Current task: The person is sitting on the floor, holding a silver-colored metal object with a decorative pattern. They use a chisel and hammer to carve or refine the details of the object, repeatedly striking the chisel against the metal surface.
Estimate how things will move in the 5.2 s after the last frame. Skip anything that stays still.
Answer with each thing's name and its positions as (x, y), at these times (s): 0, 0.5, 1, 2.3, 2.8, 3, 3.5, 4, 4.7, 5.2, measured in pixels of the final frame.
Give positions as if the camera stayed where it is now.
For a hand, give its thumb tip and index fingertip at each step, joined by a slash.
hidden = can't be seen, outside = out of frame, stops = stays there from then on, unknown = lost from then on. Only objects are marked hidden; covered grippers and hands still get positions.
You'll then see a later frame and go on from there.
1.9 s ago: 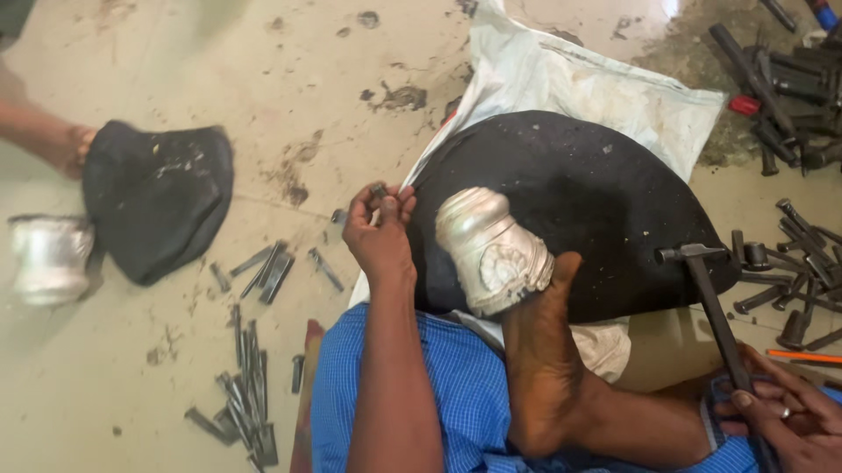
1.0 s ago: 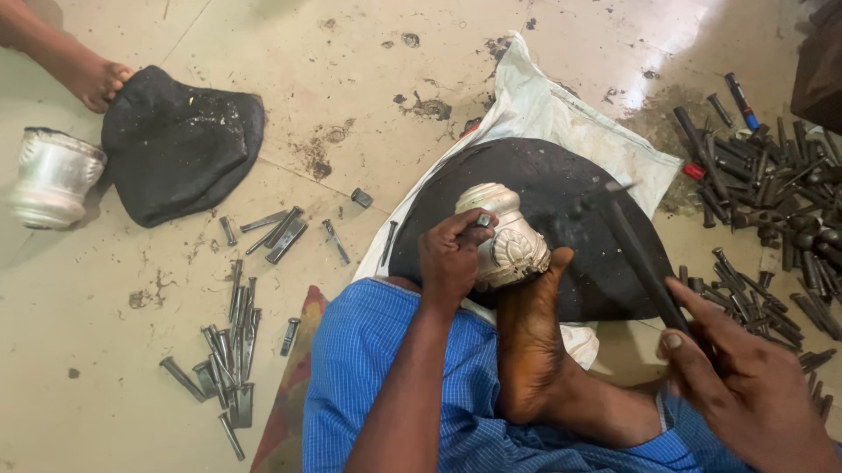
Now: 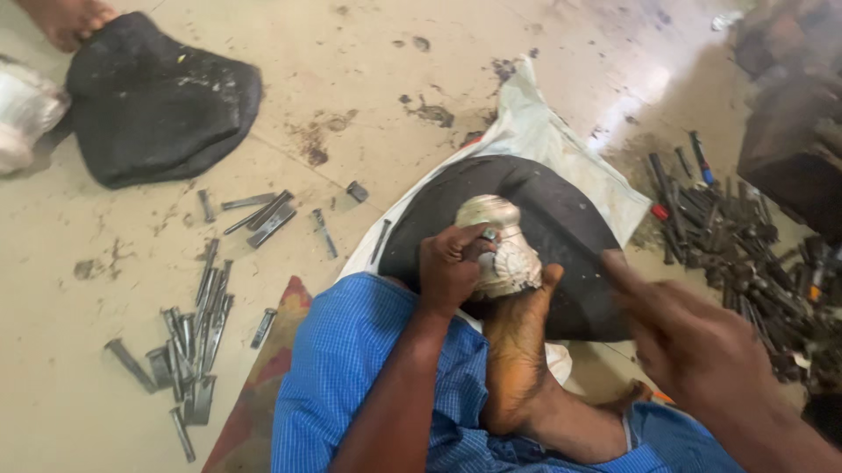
dark-handled metal hammer: (576, 230) (552, 241) (590, 232) (542, 283) (557, 288) (552, 276) (546, 294) (602, 274) (567, 265) (581, 254)
small steel chisel: (488, 238) (485, 236) (480, 244) (468, 262) (474, 264) (476, 264) (463, 261) (449, 257) (479, 256) (475, 252)
left hand: (489, 240)/(492, 222) (487, 239)/(490, 226) (481, 245)/(488, 232) (476, 259)/(482, 247) (473, 261)/(477, 252) (475, 263)/(477, 254) (474, 269)/(478, 262) (465, 260)/(468, 246) (472, 259)/(479, 246) (468, 258)/(477, 239)
right hand: (629, 332)/(620, 261) (622, 326)/(606, 256) (633, 331)/(618, 263) (638, 358)/(604, 287) (637, 363)/(611, 294) (641, 376)/(611, 297) (644, 371)/(614, 300) (661, 355)/(652, 296) (653, 355)/(619, 287) (655, 336)/(632, 286)

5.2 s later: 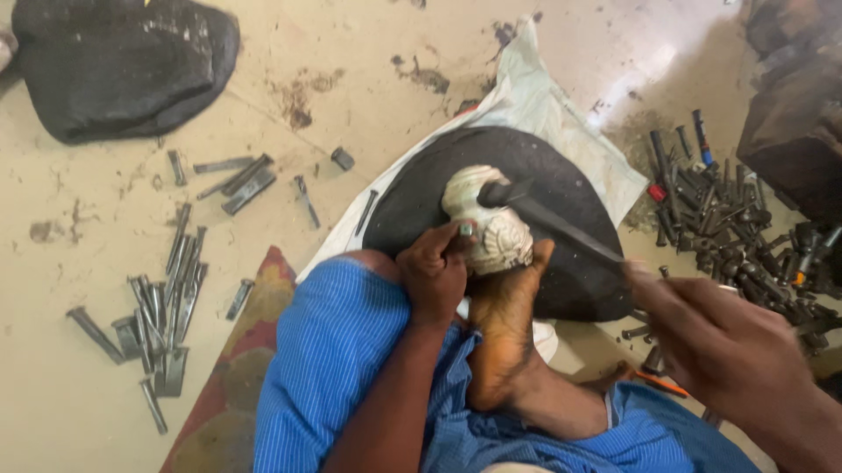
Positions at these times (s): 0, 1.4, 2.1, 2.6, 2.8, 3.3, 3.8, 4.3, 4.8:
dark-handled metal hammer: (576, 239) (557, 281) (566, 263) (699, 266) (639, 286) (615, 259) (568, 231) (592, 237) (580, 240)
small steel chisel: (464, 233) hidden (478, 252) (432, 217) (453, 208) (487, 203) (481, 211) (479, 217) (476, 223)
left hand: (458, 239)/(468, 220) (464, 246)/(474, 231) (463, 256)/(478, 238) (448, 229)/(442, 217) (462, 212)/(461, 198) (480, 212)/(491, 192) (477, 217)/(487, 198) (469, 224)/(481, 206) (467, 229)/(477, 207)
right hand: (648, 328)/(627, 275) (642, 337)/(627, 291) (636, 339)/(624, 292) (676, 341)/(706, 295) (656, 361)/(672, 322) (644, 344)/(657, 297) (632, 323)/(630, 261) (643, 320)/(637, 266) (632, 331)/(619, 274)

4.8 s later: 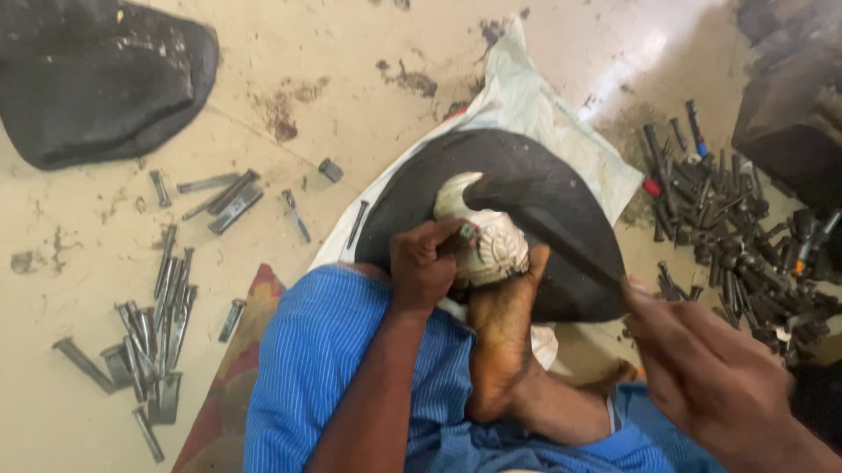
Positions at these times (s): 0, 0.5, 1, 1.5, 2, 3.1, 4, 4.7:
dark-handled metal hammer: (572, 248) (541, 253) (533, 288) (549, 302) (587, 285) (577, 283) (617, 252) (626, 250)
small steel chisel: (467, 233) (463, 239) (460, 249) (457, 260) (453, 272) (470, 212) (465, 218) (466, 219)
left hand: (458, 239)/(467, 217) (455, 242)/(466, 229) (457, 244)/(465, 234) (454, 248)/(466, 236) (453, 279)/(451, 260) (460, 224)/(475, 204) (458, 233)/(473, 208) (457, 233)/(469, 214)
right hand: (628, 340)/(613, 283) (624, 358)/(601, 285) (627, 370)/(597, 300) (626, 370)/(592, 301) (634, 368)/(635, 313) (602, 354)/(609, 307) (603, 349)/(621, 301) (593, 340)/(619, 300)

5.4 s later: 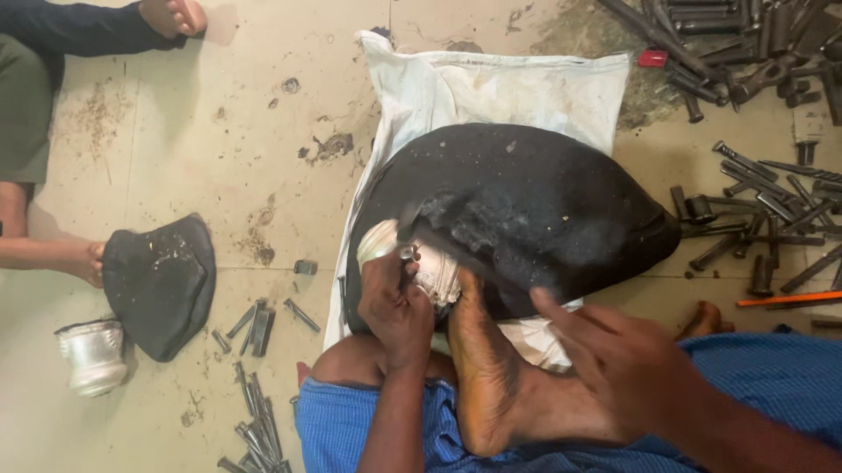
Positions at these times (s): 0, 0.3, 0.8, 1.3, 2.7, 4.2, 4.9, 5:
dark-handled metal hammer: (487, 272) (490, 278) (566, 254) (537, 261) (530, 297) (538, 302) (560, 270) (538, 275)
small steel chisel: (407, 255) (409, 258) (417, 255) (423, 256) (437, 261) (442, 267) (430, 240) (433, 244)
left hand: (402, 282)/(406, 251) (403, 282)/(409, 253) (409, 283)/(413, 250) (414, 281)/(420, 249) (424, 273)/(437, 254) (429, 275)/(444, 260) (430, 249)/(424, 234) (428, 253)/(427, 237)
right hand: (570, 344)/(559, 287) (570, 349)/(566, 313) (598, 354)/(584, 309) (599, 370)/(593, 317) (597, 381)/(597, 336) (596, 389)/(596, 346) (592, 349)/(595, 297) (580, 355)/(578, 302)

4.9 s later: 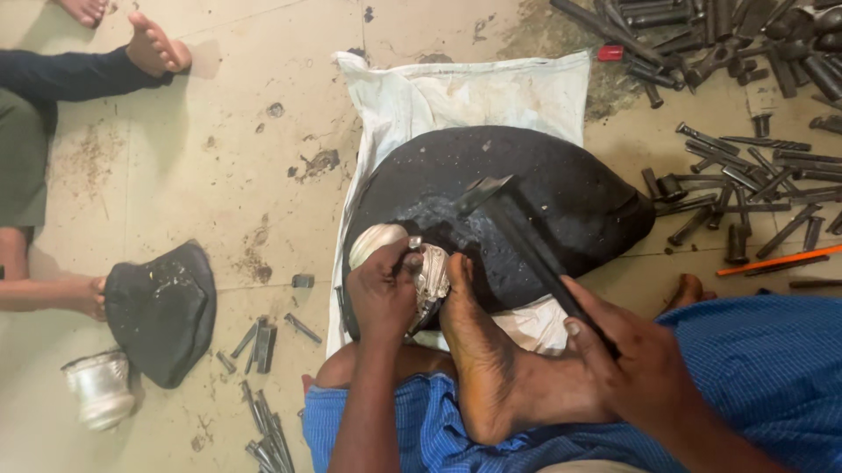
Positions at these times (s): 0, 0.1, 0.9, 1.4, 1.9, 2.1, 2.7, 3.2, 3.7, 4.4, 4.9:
dark-handled metal hammer: (539, 263) (520, 270) (621, 248) (526, 253) (502, 271) (574, 222) (549, 216) (549, 240) (566, 195) (681, 196) (534, 267)
small steel chisel: (414, 246) (418, 249) (423, 260) (424, 256) (425, 250) (424, 246) (428, 236) (427, 229) (432, 239) (440, 250) (444, 256)
left hand: (416, 254)/(408, 240) (414, 258)/(411, 243) (416, 270)/(419, 253) (415, 267)/(418, 249) (419, 261)/(421, 243) (417, 258)/(421, 239) (422, 248)/(423, 233) (425, 239)/(422, 227) (431, 253)/(429, 235) (431, 258)/(435, 247) (433, 262)/(438, 251)
right hand: (577, 334)/(574, 284) (566, 342)/(560, 291) (582, 353)/(591, 297) (569, 345)/(566, 290) (566, 338)/(559, 288) (574, 320)/(577, 271) (566, 310)/(564, 261) (591, 311)/(585, 260) (599, 306)/(595, 255) (617, 335)/(619, 292) (594, 359)/(593, 314)

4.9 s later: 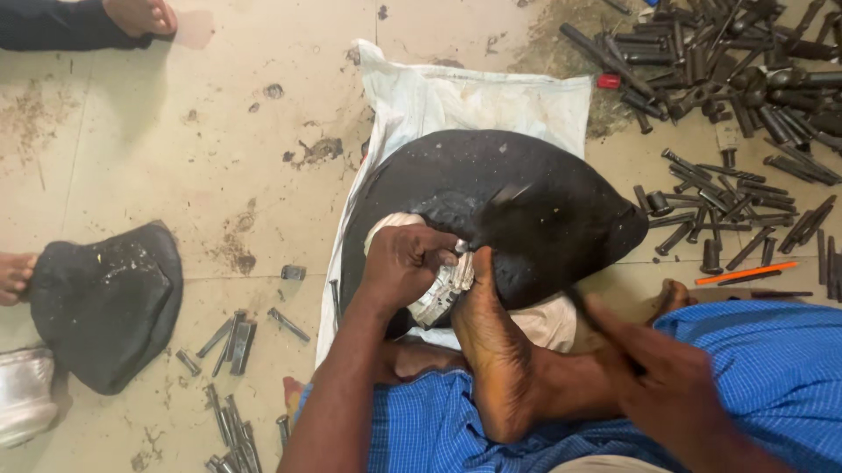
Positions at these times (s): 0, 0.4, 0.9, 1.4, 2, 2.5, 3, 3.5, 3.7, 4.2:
dark-handled metal hammer: (553, 263) (584, 259) (546, 285) (602, 244) (576, 245) (536, 272) (664, 201) (551, 268) (565, 271) (580, 263)
small steel chisel: (460, 248) (442, 238) (456, 249) (447, 237) (450, 231) (454, 232) (457, 238) (458, 251) (459, 253) (450, 224)
left hand: (447, 254)/(455, 242) (430, 243)/(442, 232) (437, 248)/(450, 240) (434, 246)/(446, 233) (445, 244)/(448, 232) (446, 241)/(450, 230) (450, 248)/(453, 234) (449, 256)/(453, 244) (445, 259)/(452, 249) (450, 237)/(445, 225)
right hand: (608, 351)/(612, 307) (610, 341)/(614, 299) (614, 348)/(620, 312) (620, 341)/(630, 304) (610, 336)/(612, 292) (596, 341)/(603, 321) (639, 311)/(648, 276) (611, 352)/(607, 311) (615, 346)/(624, 309) (612, 324)/(618, 283)

